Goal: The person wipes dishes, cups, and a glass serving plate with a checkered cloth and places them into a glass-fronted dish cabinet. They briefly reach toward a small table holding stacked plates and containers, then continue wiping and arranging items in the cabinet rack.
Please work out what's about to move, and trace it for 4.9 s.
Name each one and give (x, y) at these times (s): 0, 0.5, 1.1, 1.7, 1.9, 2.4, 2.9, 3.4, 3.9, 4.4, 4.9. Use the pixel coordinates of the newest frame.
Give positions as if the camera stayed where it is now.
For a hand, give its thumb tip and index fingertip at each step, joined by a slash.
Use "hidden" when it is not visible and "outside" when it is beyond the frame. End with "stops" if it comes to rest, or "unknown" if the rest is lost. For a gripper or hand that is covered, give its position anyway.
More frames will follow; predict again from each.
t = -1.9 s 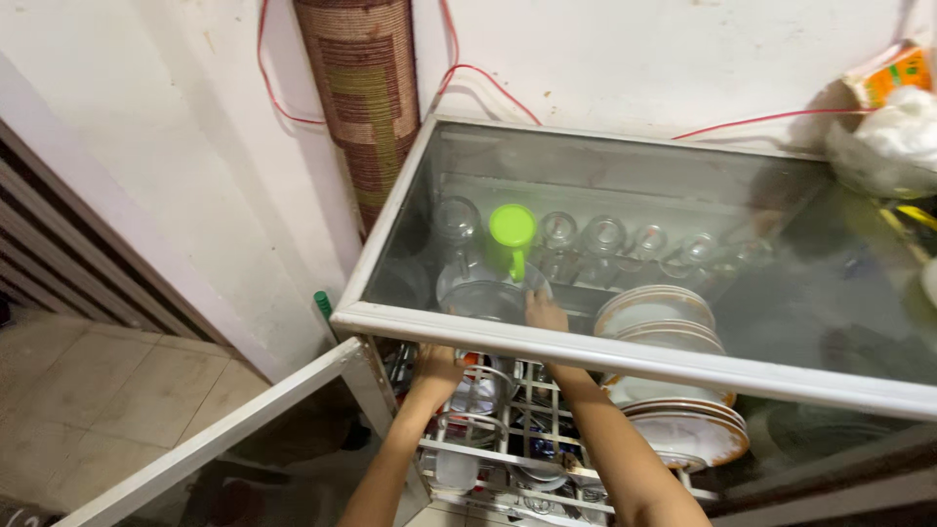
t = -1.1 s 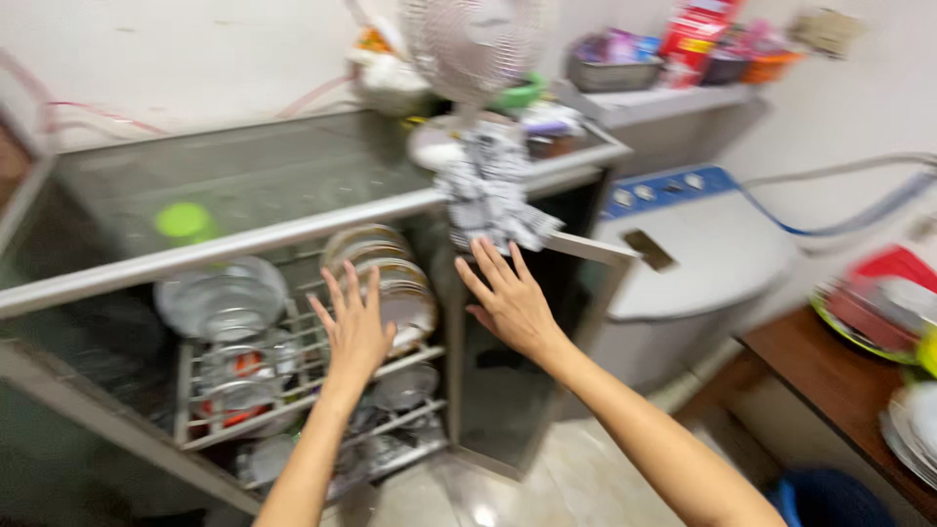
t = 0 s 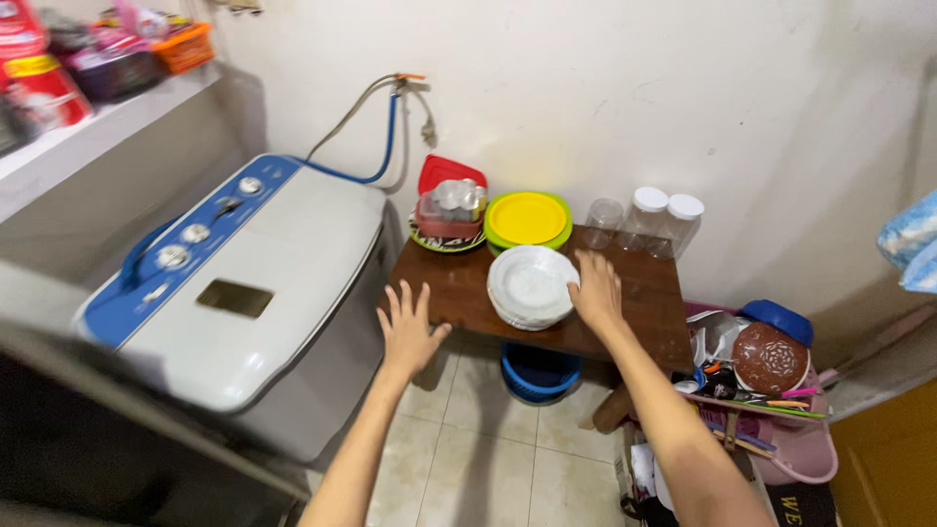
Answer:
clear scalloped glass plate: (533, 280) (534, 278) (550, 289) (538, 259) (481, 257) outside outside outside outside hidden hidden
left hand: (451, 325)/(424, 279) (520, 284)/(479, 267) (525, 297)/(481, 276) (496, 297)/(468, 291) (455, 302)/(429, 280) outside unknown
right hand: (567, 282)/(578, 247) (562, 294)/(584, 288) (583, 299)/(589, 292) (580, 277)/(587, 271) (527, 271)/(532, 261) (207, 499)/(200, 471) outside outside unknown

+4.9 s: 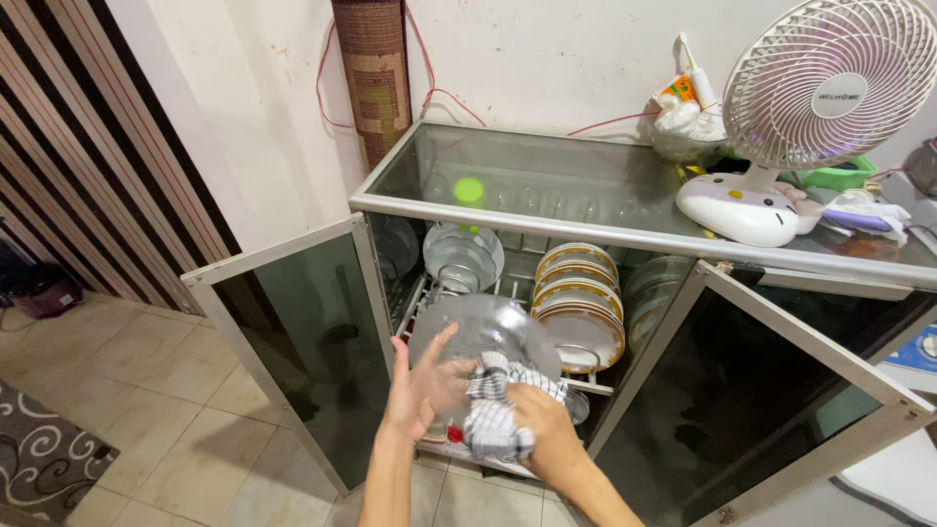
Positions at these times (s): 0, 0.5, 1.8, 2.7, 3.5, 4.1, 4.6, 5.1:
clear scalloped glass plate: (483, 351) (509, 351) (521, 364) (525, 371) (568, 392) (599, 406) (587, 387) (610, 401)
black-and-white checkered cloth: (501, 405) (655, 344) (514, 363) (579, 351) (645, 306) (581, 347) (635, 372) (602, 375)
left hand: (394, 341)/(455, 329) (444, 353)/(474, 351) (444, 366)/(478, 357) (455, 368)/(503, 373) (517, 406)/(517, 342) (550, 419)/(536, 353) (548, 410)/(524, 342) (537, 376)/(555, 347)
right hand: (510, 433)/(499, 396) (614, 339)/(629, 319) (478, 401)/(480, 349) (571, 319)/(569, 319) (663, 308)/(680, 253) (550, 354)/(577, 311) (652, 350)/(650, 301) (626, 381)/(608, 350)

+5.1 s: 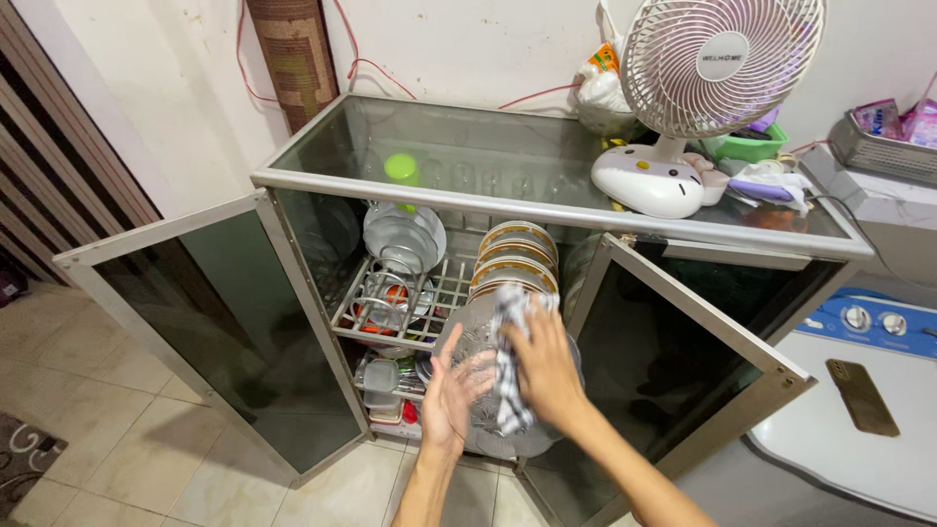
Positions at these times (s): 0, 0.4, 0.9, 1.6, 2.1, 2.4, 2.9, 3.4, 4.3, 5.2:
clear scalloped glass plate: (505, 376) (521, 379) (529, 379) (486, 343) (503, 326) (525, 343) (501, 338) (497, 330) (494, 344) (500, 340)
black-and-white checkered cloth: (515, 351) (506, 340) (485, 344) (526, 379) (640, 311) (505, 310) (484, 322) (478, 356) (535, 298) (576, 301)
left hand: (429, 353)/(457, 324) (445, 359)/(466, 331) (446, 361)/(471, 335) (415, 319)/(452, 303) (437, 332)/(467, 324) (448, 344)/(484, 330) (426, 346)/(460, 332) (413, 344)/(464, 329) (424, 348)/(477, 341) (421, 355)/(466, 343)
right hand: (524, 356)/(505, 325) (491, 352)/(487, 311) (483, 362)/(469, 324) (529, 407)/(521, 375) (605, 321)/(623, 293) (480, 365)/(480, 316) (460, 377)/(459, 332) (454, 403)/(458, 360) (503, 338)/(514, 291) (565, 298)/(571, 299)

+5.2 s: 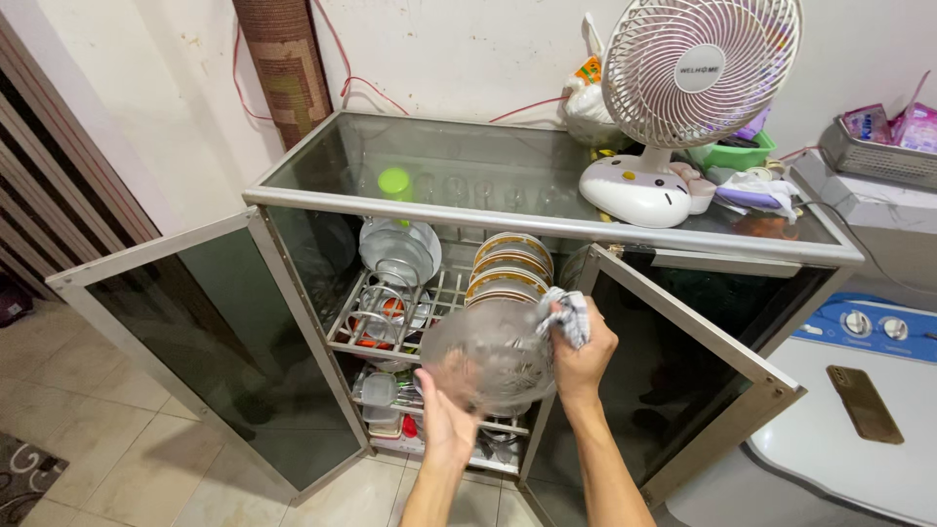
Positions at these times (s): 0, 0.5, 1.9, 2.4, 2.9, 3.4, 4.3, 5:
clear scalloped glass plate: (490, 356) (513, 378) (497, 360) (500, 368) (431, 316) (397, 294) (406, 353) (396, 251)
black-and-white checkered cloth: (565, 315) (593, 313) (542, 364) (534, 309) (512, 394) (645, 210) (630, 225) (630, 225)
left hand: (412, 372)/(458, 358) (452, 403)/(463, 344) (436, 362)/(456, 332) (433, 371)/(457, 337) (384, 342)/(385, 303) (324, 303)/(347, 267) (337, 322)/(365, 305) (355, 276)/(351, 242)
right hand: (553, 313)/(560, 313) (582, 323)/(595, 284) (492, 392)/(503, 324) (509, 325)/(530, 263) (513, 400)/(523, 336) (575, 212)/(621, 164) (444, 318)/(451, 298) (431, 242)/(430, 234)

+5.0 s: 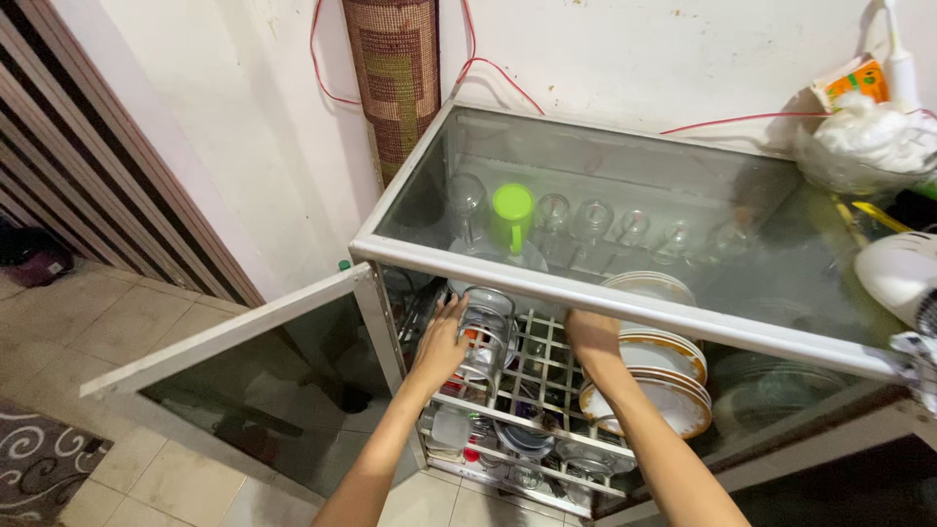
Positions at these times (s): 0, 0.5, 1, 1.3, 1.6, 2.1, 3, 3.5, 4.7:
left hand: (468, 336)/(465, 289) (453, 326)/(452, 293) (449, 335)/(447, 298) (450, 338)/(448, 299) (454, 342)/(451, 296) (534, 401)/(530, 340) unknown
right hand: (573, 298)/(569, 284) (505, 285)/(510, 266) (500, 281)/(502, 265) (501, 295)/(506, 263) (512, 301)/(514, 269) (657, 423)/(668, 367) unknown

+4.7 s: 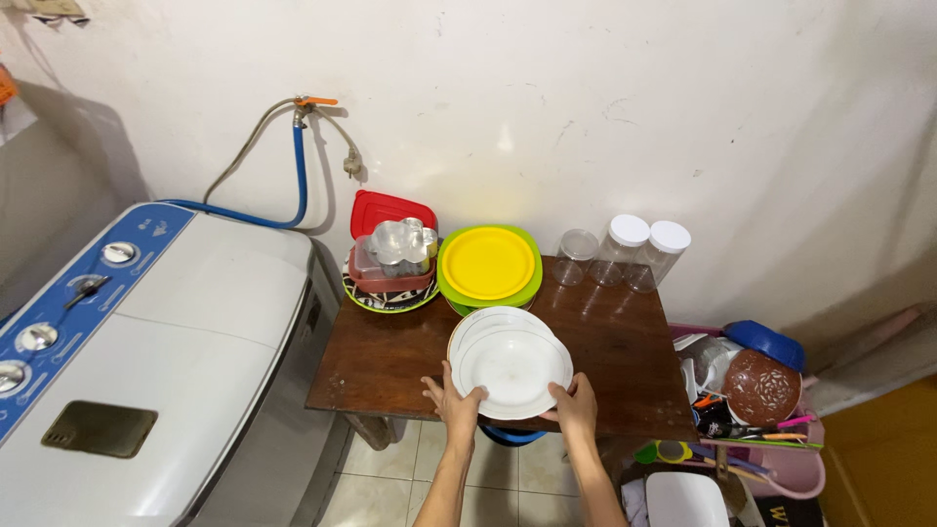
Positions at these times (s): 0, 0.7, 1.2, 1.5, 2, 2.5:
white ceramic deep plate: (511, 372) (405, 500) outside hidden hidden hidden
left hand: (487, 391)/(442, 360) outside/(337, 524) unknown
right hand: (552, 385)/(566, 395) (483, 498)/(495, 494) outside unknown

